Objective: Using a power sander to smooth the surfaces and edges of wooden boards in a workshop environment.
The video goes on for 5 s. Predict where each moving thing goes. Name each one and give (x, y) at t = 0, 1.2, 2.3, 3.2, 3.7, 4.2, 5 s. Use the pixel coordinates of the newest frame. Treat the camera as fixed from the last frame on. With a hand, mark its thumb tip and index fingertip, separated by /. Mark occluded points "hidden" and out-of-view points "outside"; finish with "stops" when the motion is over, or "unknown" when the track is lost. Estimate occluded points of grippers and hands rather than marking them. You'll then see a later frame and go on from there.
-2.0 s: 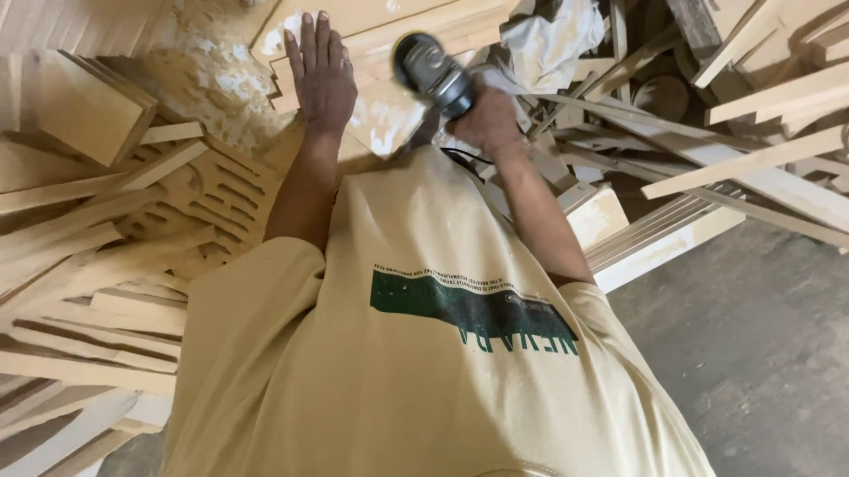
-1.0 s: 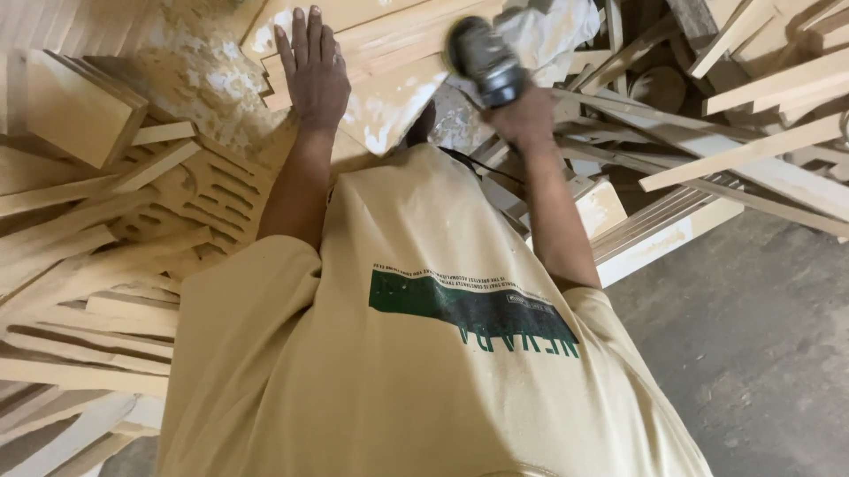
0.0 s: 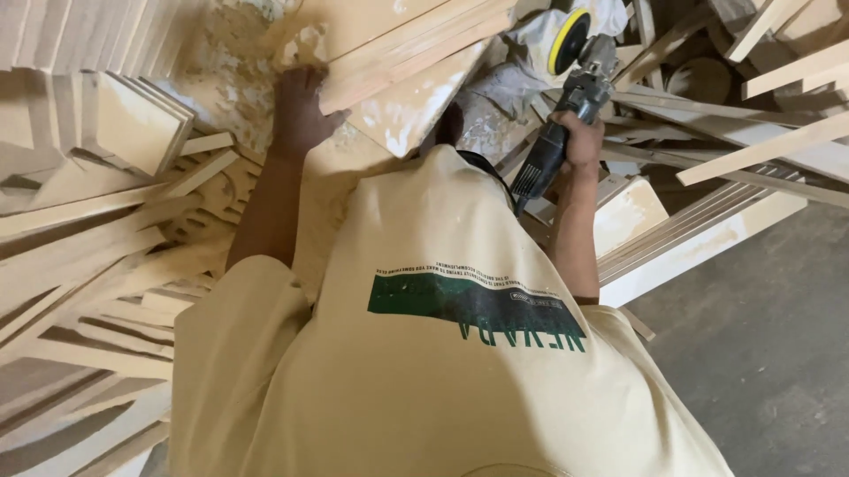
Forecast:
power sander with yellow disc: (573, 106) (554, 104) (498, 76) (475, 101) (469, 102) (492, 90) (576, 116)
small bundle of wooden strips: (411, 50) (400, 43) (402, 61) (423, 51) (431, 45) (413, 54) (411, 19)
left hand: (349, 113)/(329, 75) (380, 111)/(353, 67) (372, 112)/(353, 64) (376, 106)/(369, 73) (380, 108)/(362, 69) (374, 108)/(361, 63) (403, 111)/(366, 71)
right hand: (552, 113)/(559, 112) (532, 118)/(541, 108) (488, 112)/(500, 68) (476, 125)/(493, 88) (469, 118)/(481, 94) (496, 111)/(509, 84) (559, 114)/(568, 105)

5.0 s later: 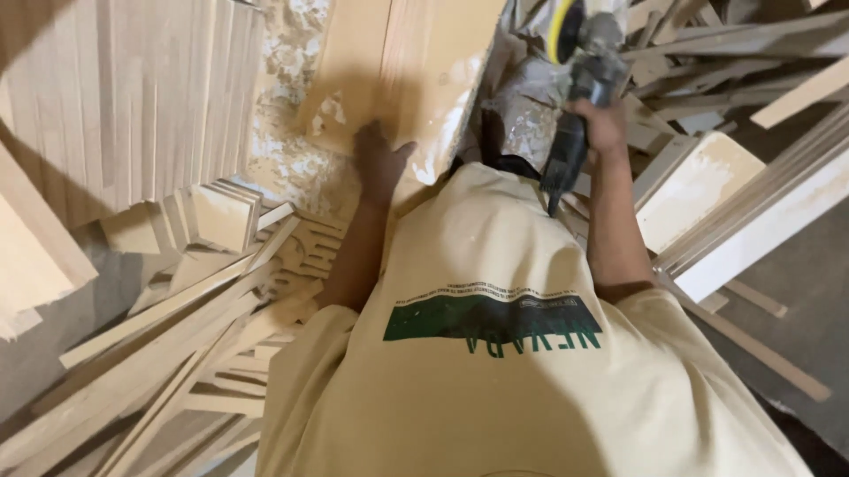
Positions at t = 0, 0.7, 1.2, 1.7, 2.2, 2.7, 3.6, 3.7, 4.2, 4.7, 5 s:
power sander with yellow disc: (586, 95) (601, 126) (516, 107) (454, 118) (447, 129) (473, 124) (503, 118) (531, 98) (531, 84) (567, 105) (568, 105)
small bundle of wooden strips: (402, 60) (404, 100) (395, 115) (391, 118) (393, 118) (397, 119) (399, 116) (399, 116) (403, 108) (402, 102) (398, 98)
left hand: (416, 141)/(376, 117) (378, 64)/(410, 32) (399, 146)/(354, 110) (374, 157)/(346, 122) (375, 159)/(349, 122) (377, 159)/(350, 122) (378, 159)/(351, 122) (378, 159)/(351, 122) (379, 161)/(349, 123) (371, 157)/(354, 142) (360, 147)/(352, 133)
right hand: (566, 100)/(576, 87) (584, 141)/(588, 121) (496, 134)/(508, 112) (461, 149)/(465, 104) (463, 154)/(465, 111) (475, 155)/(482, 110) (500, 155)/(505, 112) (521, 137)/(525, 102) (517, 121)/(530, 83) (546, 119)/(556, 111) (548, 121)/(556, 115)

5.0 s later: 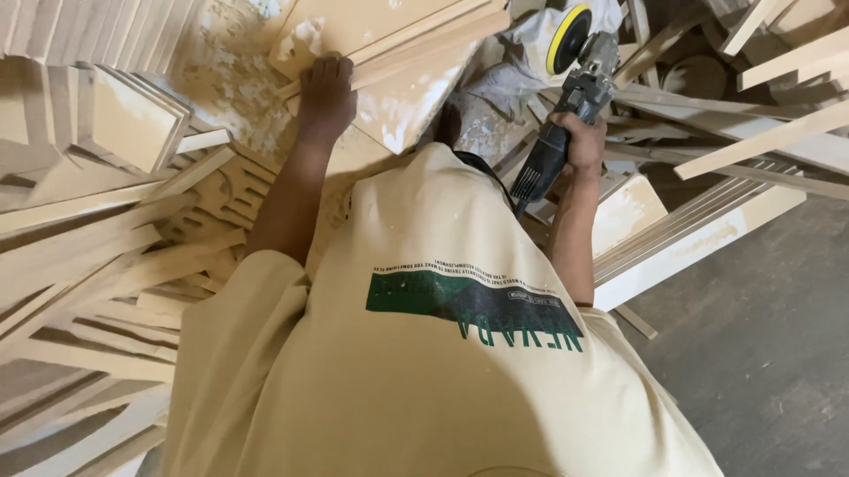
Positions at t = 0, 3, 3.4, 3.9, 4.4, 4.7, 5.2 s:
power sander with yellow disc: (574, 106) (576, 93) (590, 125) (554, 99) (516, 77) (459, 91) (463, 75)
small bundle of wooden strips: (405, 50) hidden (257, 181) stops
wide bundle of wooden strips: hidden outside (407, 60) (399, 67) (398, 72) (401, 76) (404, 77)
left hand: (349, 90)/(345, 72) (394, 35)/outside (418, 106)/(390, 37) (392, 121)/(356, 46) (385, 123)/(352, 53) (385, 126)/(352, 59) (387, 128)/(356, 59)
right hand: (553, 116)/(560, 113) (563, 102)/(565, 95) (580, 135)/(580, 136) (539, 115)/(545, 107) (500, 109)/(510, 81) (469, 124)/(473, 76) (470, 104)/(477, 59)

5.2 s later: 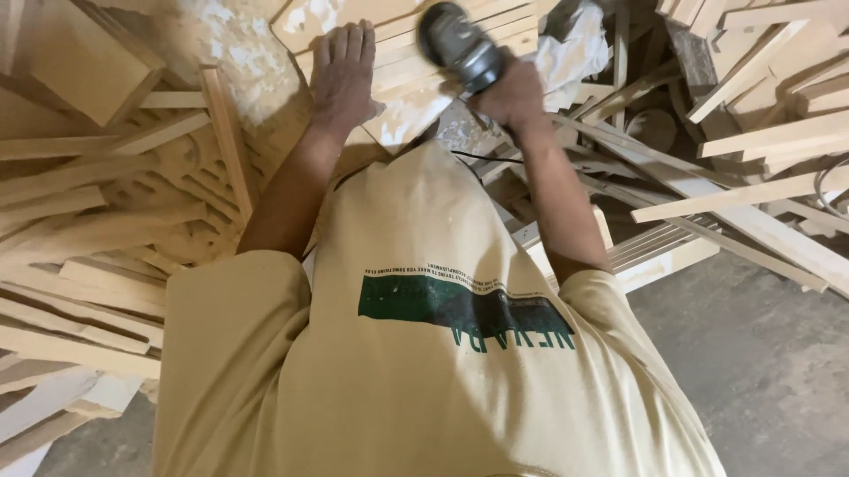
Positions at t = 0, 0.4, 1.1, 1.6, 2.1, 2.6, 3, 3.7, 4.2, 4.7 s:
power sander with yellow disc: (479, 66) (565, 46) (512, 90) (535, 91) (515, 107) (539, 105) (560, 86) (461, 64) (557, 90) (599, 149)
left hand: (384, 104)/(365, 20) (384, 105)/(365, 21) (382, 104)/(365, 21) (384, 104)/(366, 22) (383, 105)/(364, 23) (381, 102)/(362, 19) (382, 102)/(362, 18) (381, 104)/(364, 23) (387, 103)/(364, 20) (450, 84)/(387, 22)
right hand: (481, 99)/(496, 54) (536, 82)/(551, 54) (506, 127)/(514, 83) (511, 122)/(529, 88) (498, 146)/(514, 102) (520, 142)/(531, 107) (538, 114)/(553, 87) (456, 102)/(477, 59) (530, 126)/(546, 96) (584, 154)/(588, 150)

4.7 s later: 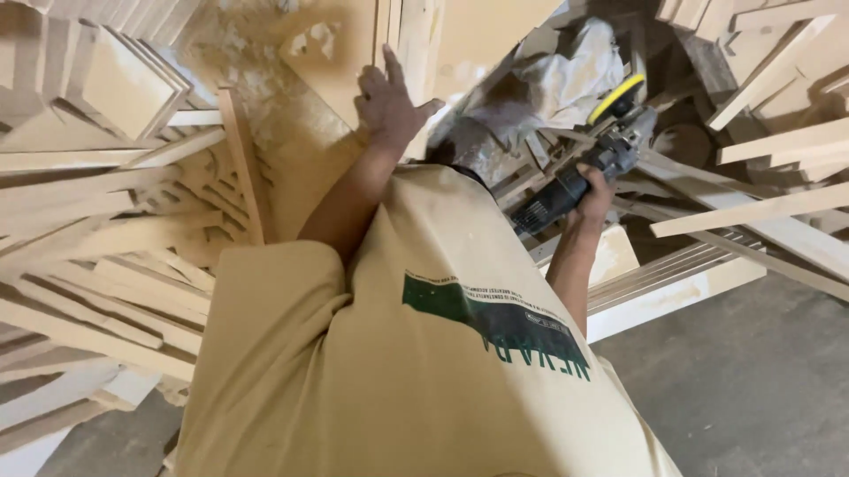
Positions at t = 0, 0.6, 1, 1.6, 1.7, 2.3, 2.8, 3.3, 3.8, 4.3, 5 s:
power sander with yellow disc: (597, 162) (620, 195) (611, 205) (605, 188) (605, 180) (505, 97) (526, 79) (481, 77) (474, 109) (460, 119) (500, 132)
wide bundle of wooden strips: (409, 60) (452, 52) (446, 50) (430, 57) (435, 39) (406, 73) stops
left hand: (444, 103)/(382, 48) (464, 53)/(436, 2) (492, 36)/(485, 17) (382, 41)/(432, 3) (390, 64)/(416, 9) (372, 67)/(351, 37) (372, 69)/(358, 43) (367, 67)/(356, 44) stops
right hand: (581, 167)/(587, 163) (605, 196)/(609, 192) (600, 201)/(610, 193) (590, 186)/(604, 178) (586, 181)/(598, 175) (491, 128)/(507, 96) (509, 120)/(520, 85) (479, 117)/(489, 77) (481, 145)/(495, 103) (475, 152)/(482, 116) (497, 166)/(506, 130)

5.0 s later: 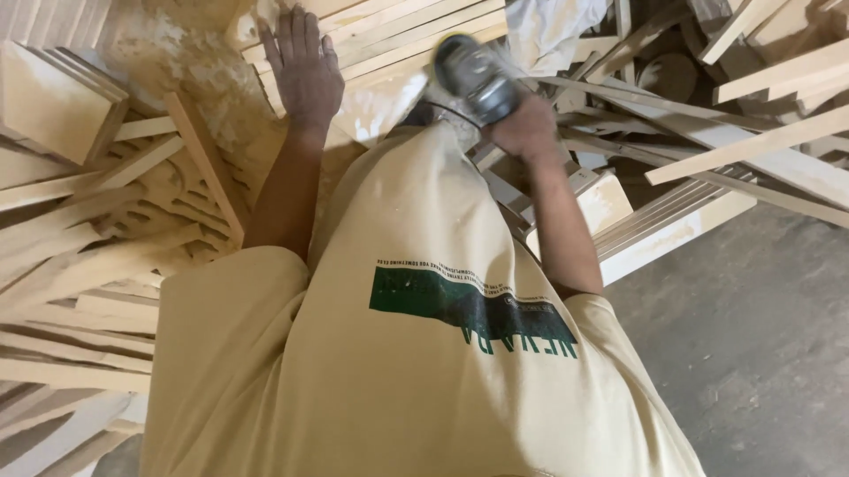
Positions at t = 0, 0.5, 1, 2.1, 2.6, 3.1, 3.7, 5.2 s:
power sander with yellow disc: (491, 95) (563, 97) (604, 107) (578, 99) (523, 51) (421, 29) (428, 36) (547, 41)
wide bundle of wooden strips: (381, 40) (383, 23) outside outside (379, 9) (369, 10) (380, 12) (379, 24)
left hand: (328, 33)/(310, 9) (366, 47)/outside (376, 42)/outside (351, 1)/outside (343, 10)/outside (329, 17)/outside (332, 16)/outside (326, 16)/outside
right hand: (492, 135)/(496, 92) (542, 109)/(550, 102) (582, 118)/(591, 106) (558, 109)/(561, 101) (508, 84)/(518, 66) (436, 76)/(442, 23) (450, 75)/(452, 25) (521, 81)/(529, 50)

